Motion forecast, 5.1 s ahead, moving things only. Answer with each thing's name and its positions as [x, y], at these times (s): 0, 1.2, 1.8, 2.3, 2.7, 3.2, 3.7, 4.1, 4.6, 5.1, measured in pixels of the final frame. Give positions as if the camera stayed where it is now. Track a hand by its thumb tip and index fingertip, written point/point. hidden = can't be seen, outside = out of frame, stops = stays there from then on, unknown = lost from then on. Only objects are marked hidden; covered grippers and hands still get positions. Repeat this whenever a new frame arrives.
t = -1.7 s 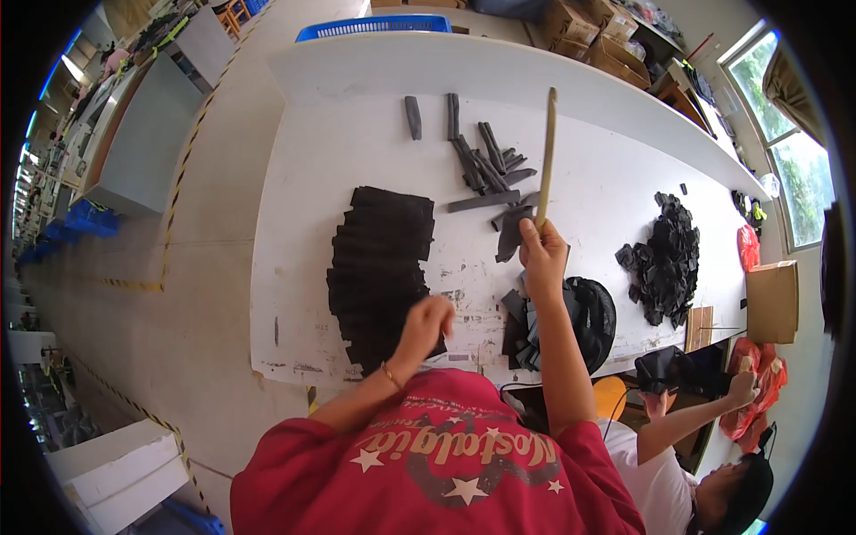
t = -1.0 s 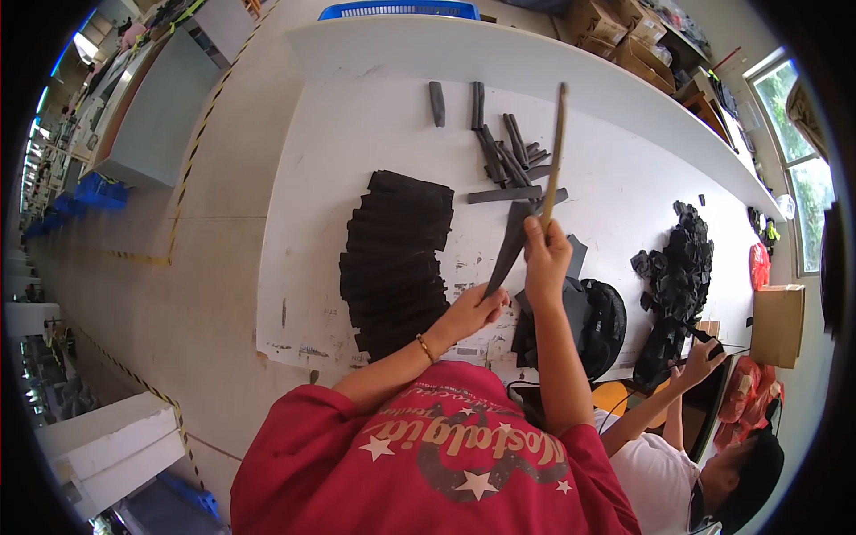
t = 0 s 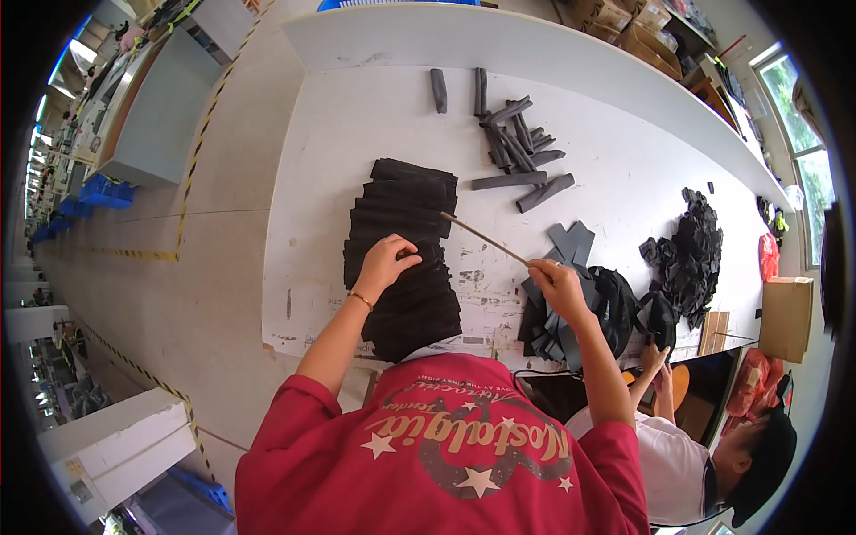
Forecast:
thin bamboo stick: [490, 242] [418, 255] [451, 293] [464, 299] [494, 278] [531, 170] [571, 153] [503, 179] [610, 97] [488, 253]
dark gray fabric tube: hidden [422, 256] [429, 249] [425, 241] [454, 252] [493, 254] [513, 251] [476, 268] [551, 113] [488, 89]
left hand: [418, 262]/[414, 250] [401, 239]/[410, 222] [413, 215]/[420, 219] [429, 217]/[439, 226] [418, 222]/[427, 226] [494, 277]/[492, 296] [477, 306]/[472, 318] [475, 228]/[487, 234] [466, 312]/[472, 314] [412, 250]/[408, 247]
right hand: [534, 272]/[532, 266] [463, 296]/[451, 280] [475, 330]/[471, 325] [491, 342]/[485, 341] [505, 326]/[513, 321] [503, 238]/[503, 241] [537, 210]/[539, 214] [495, 250]/[492, 257] [581, 126]/[568, 126] [534, 282]/[534, 275]

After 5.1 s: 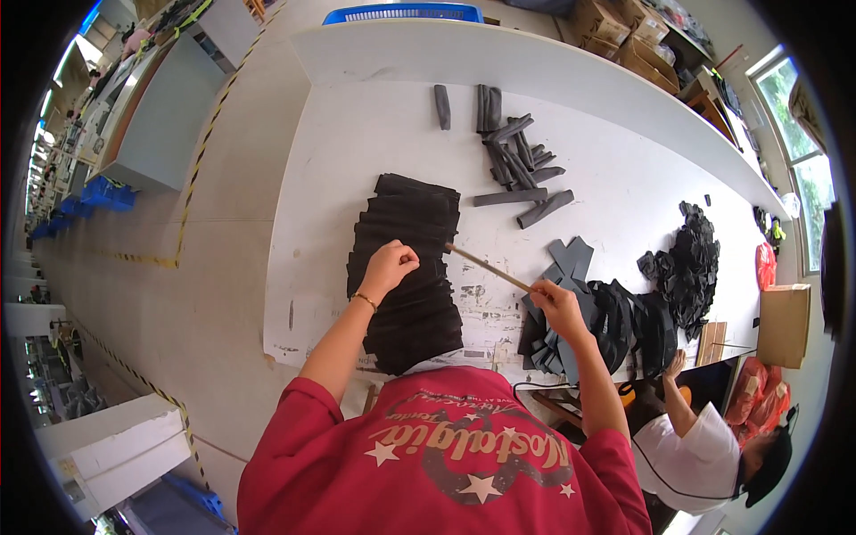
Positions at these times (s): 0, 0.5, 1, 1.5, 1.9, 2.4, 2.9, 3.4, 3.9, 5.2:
thin bamboo stick: [491, 269] [483, 279] [427, 254] [439, 252] [455, 303] [444, 328] [510, 203] [485, 210] [620, 109] [435, 273]
dark gray fabric tube: hidden hidden [427, 250] [436, 249] [436, 259] [404, 259] [461, 282] [476, 294] [540, 189] [469, 134]
left hand: [415, 265]/[412, 261] [418, 260]/[416, 259] [427, 249]/[438, 245] [430, 246]/[444, 245] [423, 233]/[430, 239] [376, 217]/[387, 216] [422, 232]/[433, 236] [485, 261]/[485, 239] [484, 317]/[485, 336] [413, 245]/[398, 225]
right hand: [536, 297]/[535, 291] [525, 298]/[523, 290] [460, 302]/[456, 290] [465, 309]/[468, 289] [481, 349]/[475, 338] [487, 375]/[481, 373] [486, 277]/[491, 276] [495, 275]/[494, 273] [582, 146]/[570, 153] [477, 303]/[465, 288]

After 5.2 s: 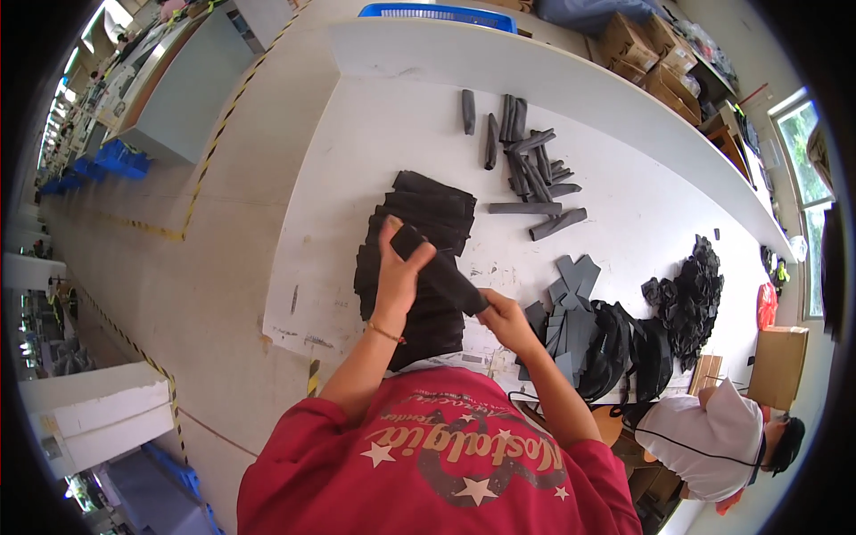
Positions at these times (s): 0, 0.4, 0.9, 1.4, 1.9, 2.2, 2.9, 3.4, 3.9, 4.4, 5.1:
thin bamboo stick: [444, 274] [440, 263] [467, 324] [462, 326] [491, 302] [530, 196] [559, 153] [538, 158] [598, 123] [534, 112] [594, 151]
dark gray fabric tube: [440, 270] [443, 269] [447, 281] [437, 275] [457, 260] [481, 261] [516, 249] [508, 225] [522, 199] [521, 149] [539, 149]
left hand: [428, 243]/[415, 222] [429, 248]/[440, 248] [435, 235]/[444, 244] [427, 235]/[438, 248] [422, 228]/[431, 233] [469, 241]/[470, 238] [511, 205]/[511, 208] [516, 197]/[512, 205] [525, 202]/[513, 209] [526, 160]/[517, 155] [498, 118]/[473, 113]
right hand: [483, 309]/[472, 293] [464, 314]/[464, 302] [494, 372]/[489, 372] [484, 367]/[484, 367] [484, 306]/[489, 303] [504, 258]/[502, 264] [542, 210]/[536, 218] [519, 206]/[522, 208] [574, 153]/[571, 158] [532, 149]/[532, 161] [588, 186]/[587, 194]

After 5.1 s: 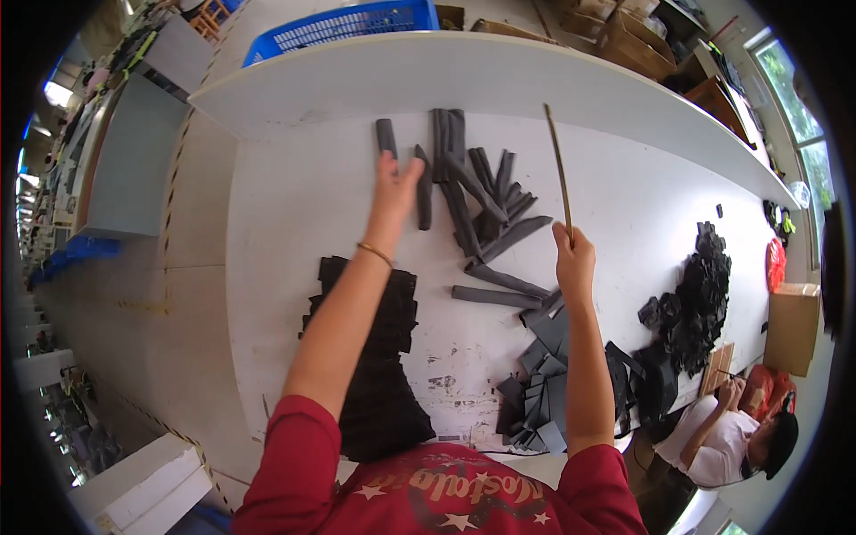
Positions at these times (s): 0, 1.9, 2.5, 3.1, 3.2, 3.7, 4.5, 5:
thin bamboo stick: [560, 171] [513, 262] [460, 378] [448, 389] [443, 391] [449, 374] [446, 397] [436, 422]
dark gray fabric tube: hidden hidden hidden hidden hidden [354, 371] [368, 391] [393, 419]
left hand: [416, 160]/[387, 154] [362, 321]/[357, 313] [374, 368]/[367, 367] [371, 376]/[369, 370] [371, 380]/[368, 374] [350, 365]/[363, 354] [373, 398]/[371, 382] [405, 423]/[409, 406]
right hand: [556, 227]/[557, 233] [518, 316]/[522, 306] [514, 403]/[513, 396] [505, 410]/[504, 402] [504, 411]/[503, 402] [510, 406]/[509, 396] [519, 421]/[516, 411] [490, 432]/[487, 422]

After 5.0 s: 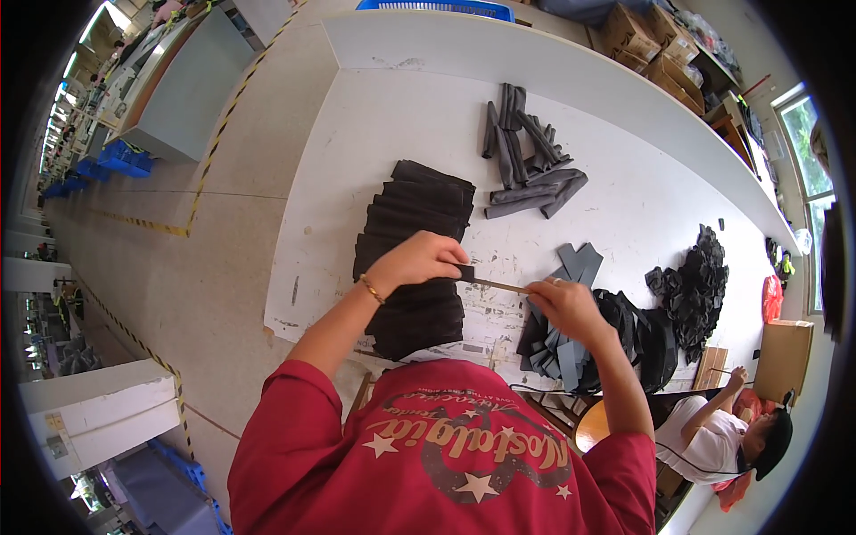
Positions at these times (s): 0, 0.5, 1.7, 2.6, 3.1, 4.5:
thin bamboo stick: [486, 282] [430, 250] [471, 302] [456, 217] [549, 182] [501, 265]
dark gray fabric tube: [448, 272] [436, 257] [440, 237] [463, 259] [504, 267] [476, 164]
left hand: [460, 275]/[465, 262] [427, 244]/[437, 238] [441, 202]/[441, 216] [432, 204]/[436, 218] [503, 274]/[504, 269] [441, 261]/[434, 255]
right hand: [532, 297]/[530, 289] [472, 302]/[469, 292] [502, 362]/[496, 359] [472, 284]/[482, 271] [514, 262]/[517, 257] [545, 293]/[544, 289]

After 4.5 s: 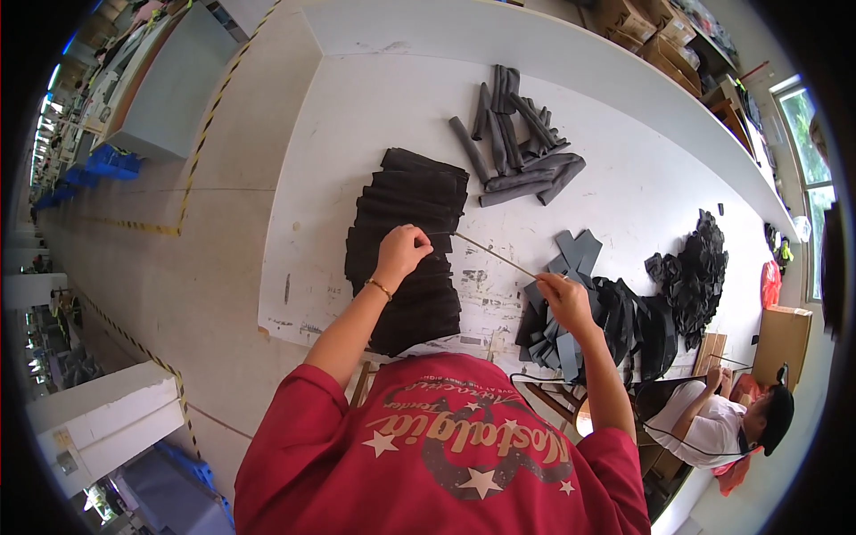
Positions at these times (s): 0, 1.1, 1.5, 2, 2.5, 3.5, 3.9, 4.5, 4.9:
thin bamboo stick: [496, 255] [437, 252] [440, 249] [468, 304] [466, 323] [592, 156] [553, 109] [487, 246] [488, 249]
dark gray fabric tube: hidden [426, 257] [415, 258] [420, 274] [418, 270] [503, 262] [469, 120] stops
left hand: [434, 253]/[427, 247] [410, 232]/[412, 217] [422, 235]/[431, 237] [414, 212]/[427, 214] [418, 227]/[434, 234] [502, 291]/[504, 308] [438, 233]/[436, 227] [429, 229]/[428, 222] [422, 229]/[423, 222]
right hand: [543, 284]/[542, 279] [475, 291]/[463, 280] [465, 300]/[464, 288] [494, 343]/[489, 342] [494, 365]/[494, 364] [541, 200]/[532, 203] [563, 163]/[557, 165] [535, 264]/[531, 254] [547, 273]/[544, 264]

